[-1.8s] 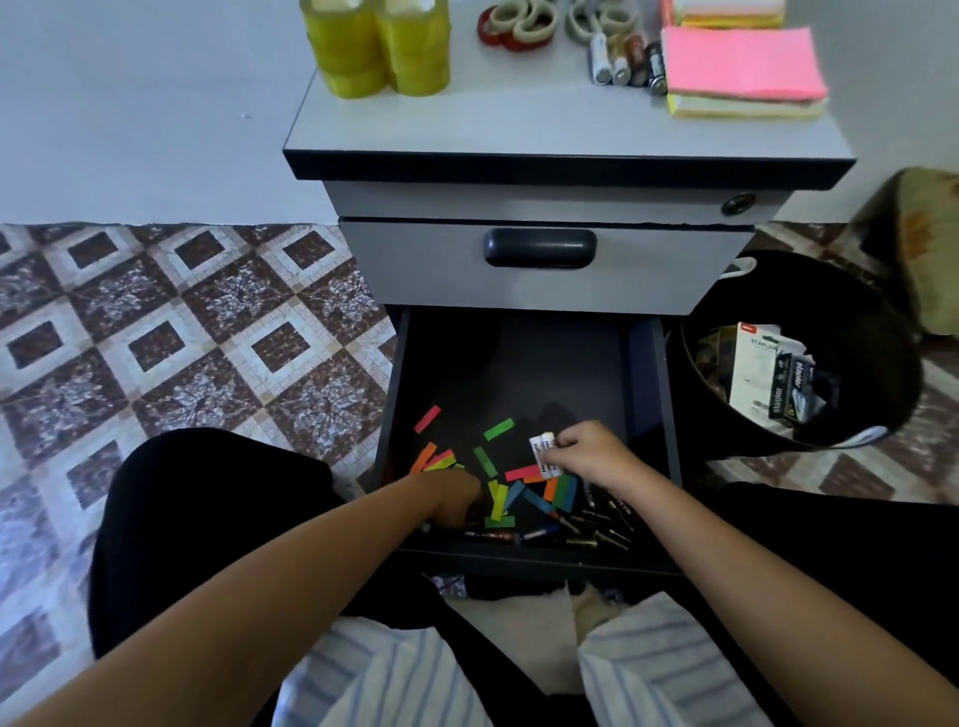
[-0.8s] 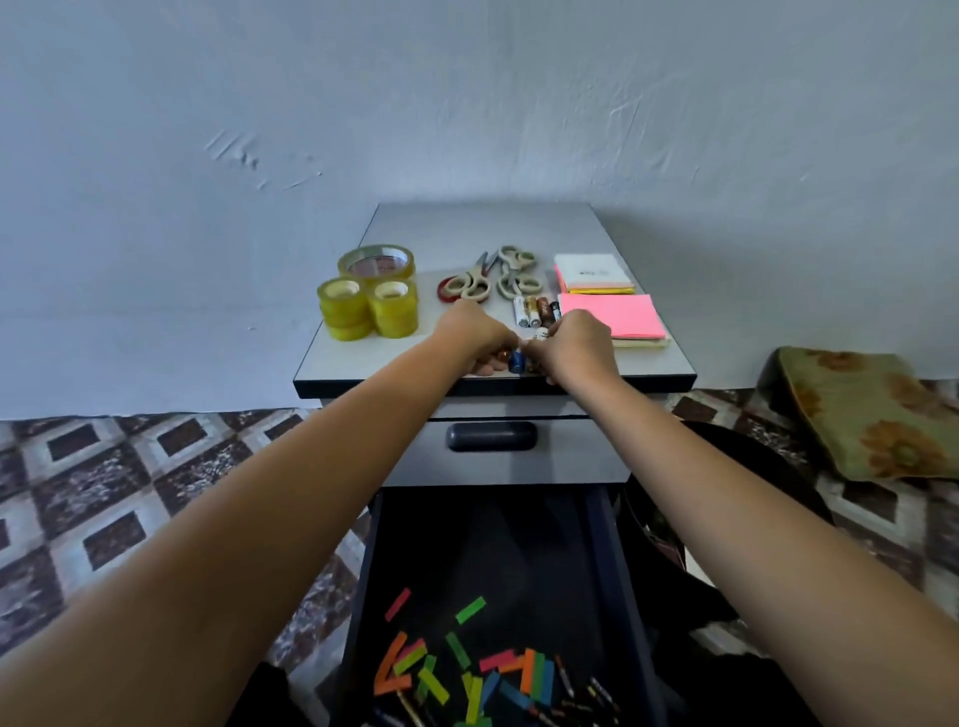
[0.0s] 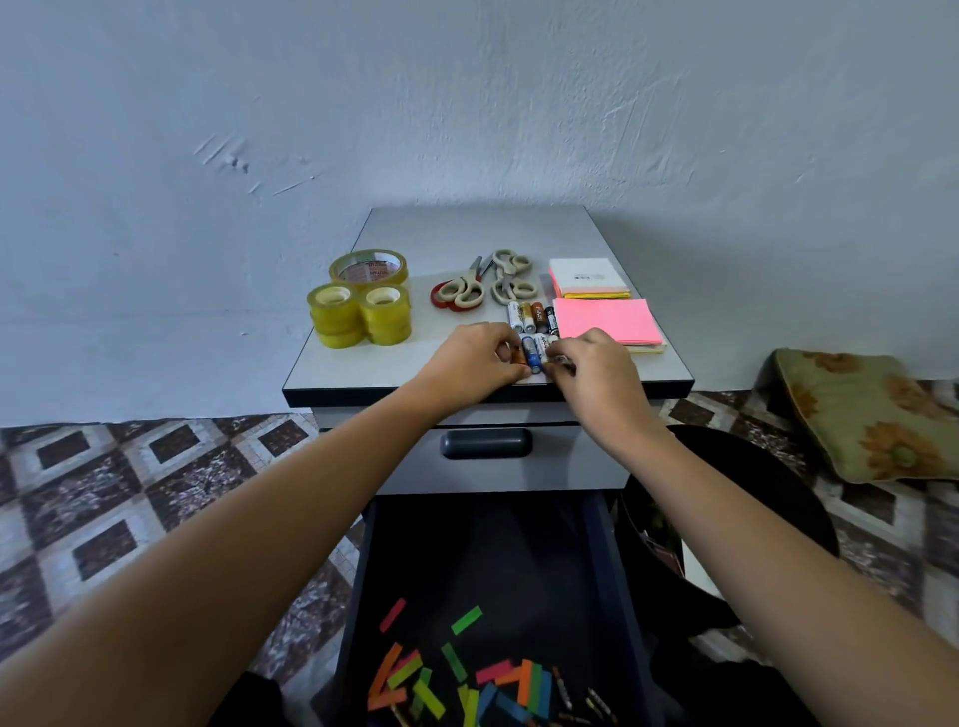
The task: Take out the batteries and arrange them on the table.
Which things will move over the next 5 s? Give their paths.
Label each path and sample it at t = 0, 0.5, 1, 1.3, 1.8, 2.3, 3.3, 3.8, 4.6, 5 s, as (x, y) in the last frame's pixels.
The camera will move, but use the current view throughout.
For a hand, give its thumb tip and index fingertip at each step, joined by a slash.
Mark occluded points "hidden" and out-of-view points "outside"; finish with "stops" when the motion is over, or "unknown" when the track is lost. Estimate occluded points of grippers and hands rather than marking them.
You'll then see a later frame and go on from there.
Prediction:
black and gold battery pair: hidden hidden hidden hidden hidden hidden hidden (440, 608) (478, 331) (475, 337)
orange and blue battery pair: hidden hidden hidden hidden hidden hidden (484, 716) outside (508, 291) (503, 317)
left hand: (530, 367)/(521, 347) (530, 360)/(524, 341) (530, 357)/(521, 333) (520, 357)/(511, 335) (446, 661)/(456, 657) (416, 713)/(433, 689) (396, 700)/(403, 700) (433, 621)/(433, 612) (472, 326)/(470, 328) (478, 328)/(464, 319)
right hand: (549, 361)/(550, 351) (553, 349)/(561, 344) (559, 349)/(564, 334) (557, 374)/(562, 365) (506, 684)/(499, 677) (478, 699)/(470, 704) (477, 716)/(486, 719) outside (499, 305)/(509, 301) (493, 304)/(506, 293)

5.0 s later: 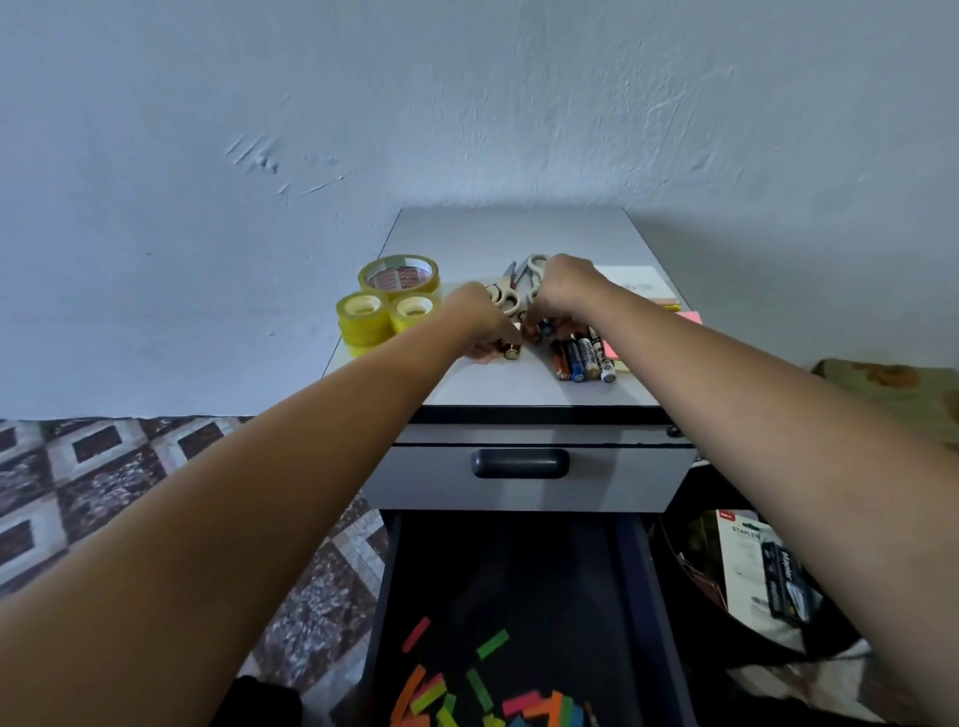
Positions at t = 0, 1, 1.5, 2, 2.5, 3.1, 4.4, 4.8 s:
black and gold battery pair: (508, 348) (509, 328) stops
blue and white battery pair: outside outside outside hidden hidden hidden (468, 674) (507, 395)
gold and blue battery pair: hidden hidden hidden hidden hidden (584, 675) outside (577, 400)
left hand: (515, 341)/(499, 332) (507, 343)/(502, 320) (501, 586)/(497, 571) outside (424, 698)/(418, 685) outside (473, 671)/(471, 672) (519, 386)/(513, 373)
right hand: (530, 315)/(546, 305) (557, 304)/(542, 306) (539, 601)/(537, 600) outside outside (571, 692)/(570, 687) outside (566, 410)/(580, 429)

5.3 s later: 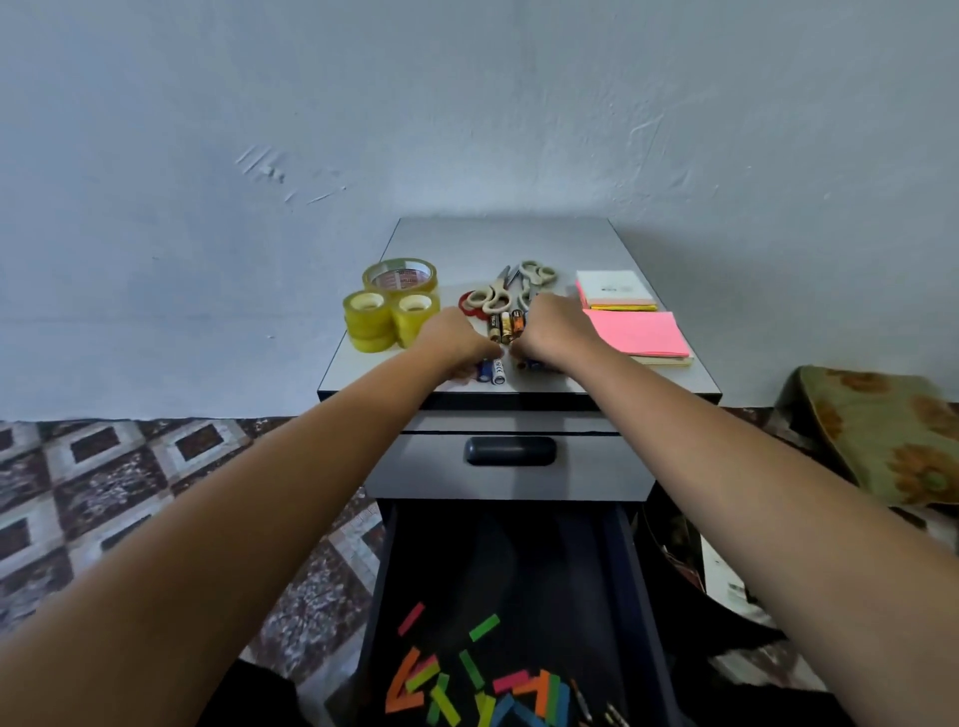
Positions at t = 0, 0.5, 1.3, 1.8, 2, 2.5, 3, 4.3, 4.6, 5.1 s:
blue and white battery pair: (491, 369) (489, 361) (502, 351) stops
small orange and silver battery pair: hidden hidden hidden hidden hidden hidden hidden (604, 637) (597, 623) (566, 473)
left hand: (499, 352)/(476, 353) (496, 375)/(486, 347) (504, 363)/(497, 343) (502, 363)/(494, 343) (501, 360)/(491, 337) (525, 606)/(522, 588) (530, 722)/(517, 723) (587, 719)/(578, 707) (574, 720)/(571, 705) (511, 510)/(513, 510)
right hand: (525, 336)/(528, 326) (532, 345)/(516, 339) (526, 356)/(523, 340) (522, 361)/(521, 334) (524, 359)/(523, 335) (579, 635)/(573, 629) (574, 674)/(577, 685) (592, 622)/(595, 629) (580, 611)/(586, 613) (554, 462)/(558, 463)

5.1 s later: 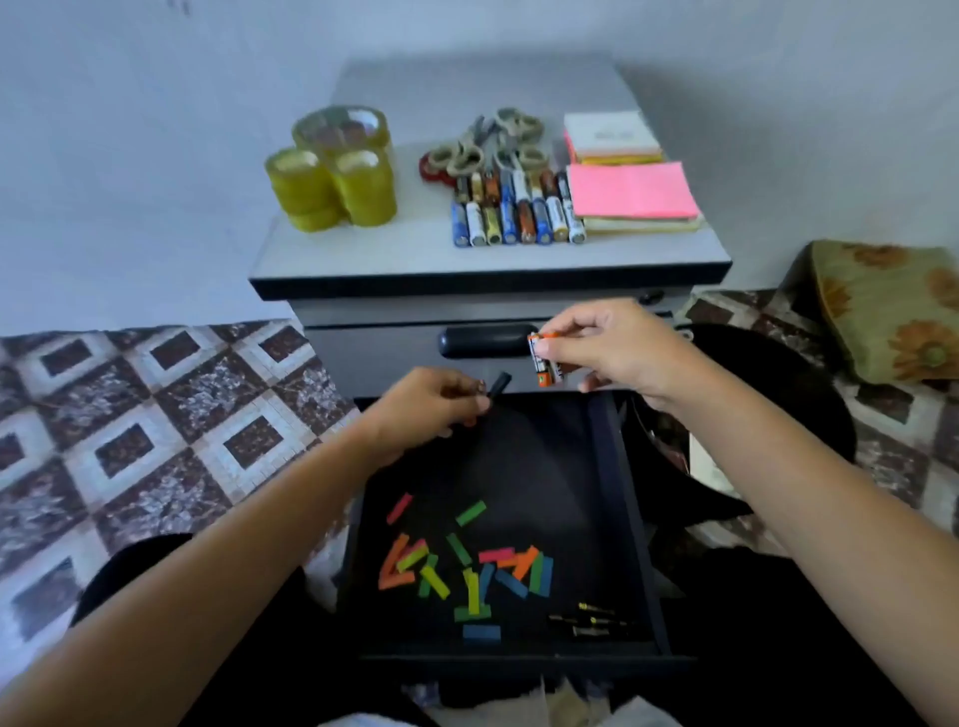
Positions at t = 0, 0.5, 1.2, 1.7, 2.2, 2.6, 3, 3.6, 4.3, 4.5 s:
small orange and silver battery pair: (544, 360) (458, 219) (441, 229) (433, 230) (433, 227) stops
small black and copper battery pair: (494, 387) (413, 215) (417, 230) stops
left hand: (486, 403)/(489, 403) (409, 230)/(402, 236) (414, 233)/(400, 213) (421, 240)/(418, 212) (421, 231)/(418, 214) (419, 232)/(414, 215) (433, 264)/(426, 242) (533, 549)/(532, 536) (555, 600)/(555, 594) (550, 588)/(536, 588)
right hand: (531, 349)/(535, 349) (437, 189)/(457, 190) (444, 192)/(447, 190) (438, 223)/(428, 219) (433, 223)/(425, 214) (432, 222)/(429, 209) (467, 242)/(465, 228) (581, 564)/(581, 568) (579, 550)/(577, 544) (593, 571)/(591, 571)

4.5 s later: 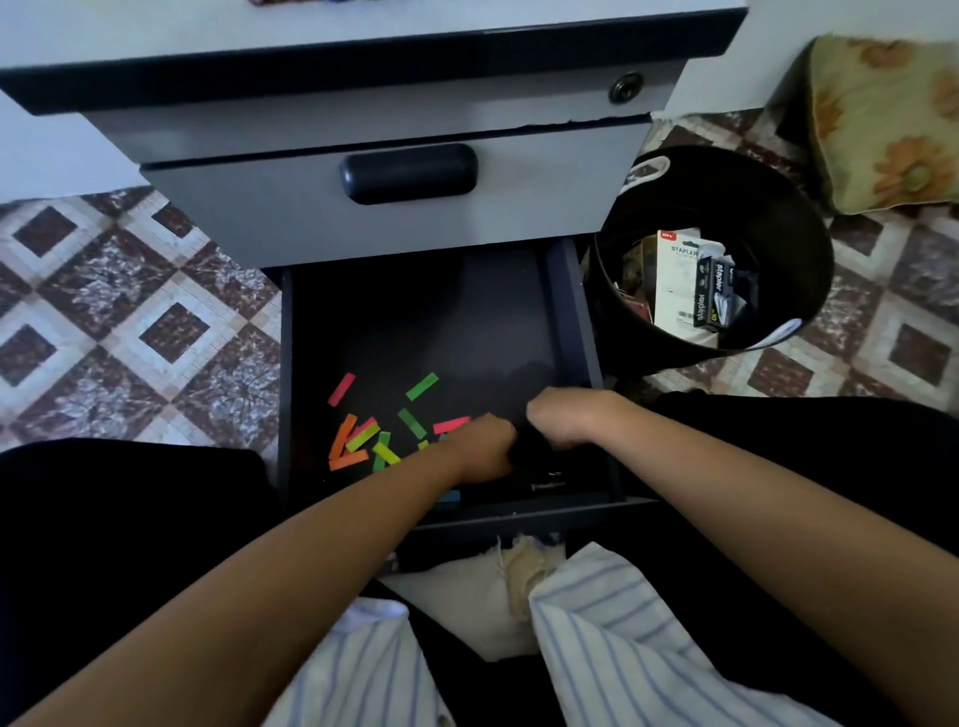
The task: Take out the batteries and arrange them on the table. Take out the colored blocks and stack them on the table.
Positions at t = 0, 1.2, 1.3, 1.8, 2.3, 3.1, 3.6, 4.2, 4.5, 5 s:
small yellow and black battery pair: (525, 405) (532, 365) (533, 349) outside outside outside outside outside outside outside
small dark battery pair: (548, 480) hidden hidden (424, 180) outside outside outside outside stops
left hand: (510, 455)/(496, 456) (536, 474)/(531, 472) (535, 471)/(528, 470) (413, 198)/(426, 208) outside outside outside outside (400, 341)/(402, 337) (425, 440)/(434, 434)
right hand: (553, 436)/(551, 435) (522, 366)/(525, 366) (521, 349)/(527, 351) outside outside outside outside outside (476, 355)/(479, 361) (489, 425)/(474, 412)

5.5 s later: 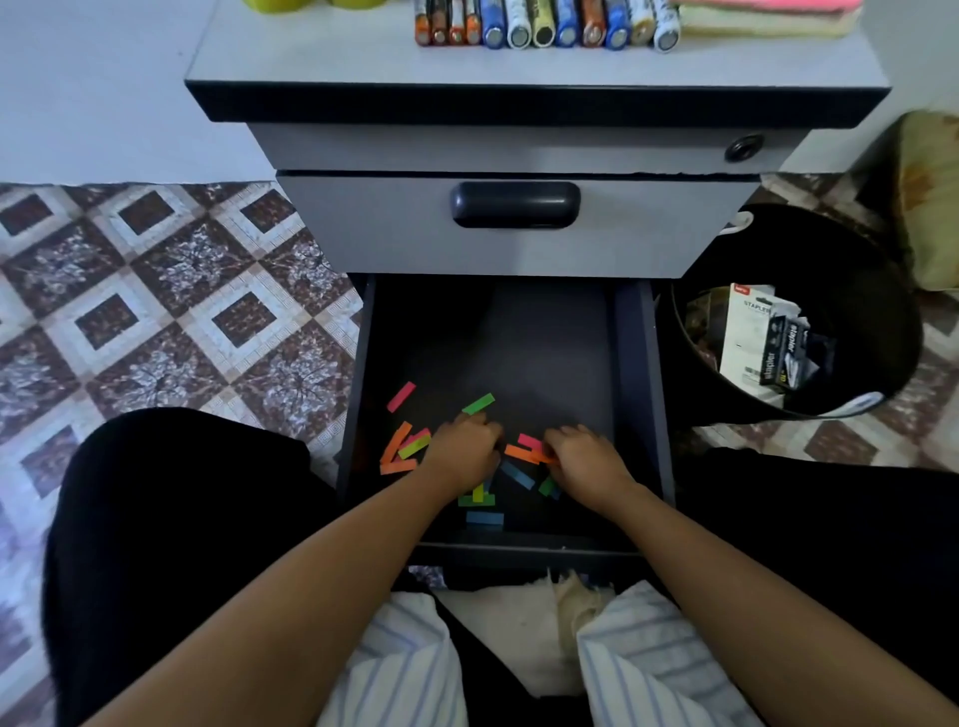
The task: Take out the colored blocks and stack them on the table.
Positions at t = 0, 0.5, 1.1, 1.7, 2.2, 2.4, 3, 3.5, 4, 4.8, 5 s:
bunch of orange blocks: (396, 451) hidden hidden (420, 475) (425, 470) (428, 469) (438, 448) (473, 434) (489, 437) (476, 429) (479, 432)
orange flat blocks: (526, 454) (516, 459) (518, 460) (506, 466) (495, 456) (490, 452) (475, 438) (469, 439) (485, 452) (471, 451) (475, 453)
left hand: (495, 444)/(493, 432) (400, 429)/(400, 428) (414, 448)/(417, 454) (417, 460)/(422, 463) (416, 470)/(413, 479) (420, 472)/(415, 484) (437, 448)/(441, 445) (472, 430)/(480, 428) (481, 424)/(498, 437) stops
right hand: (555, 454)/(549, 443) (524, 451)/(522, 434) (535, 453)/(528, 445) (520, 461)/(519, 455) (475, 453)/(439, 439) (488, 460)/(448, 443) (480, 441)/(479, 438) (480, 430)/(475, 421) (485, 432)/(481, 433) (462, 463)/(473, 375) (461, 460)/(471, 375)

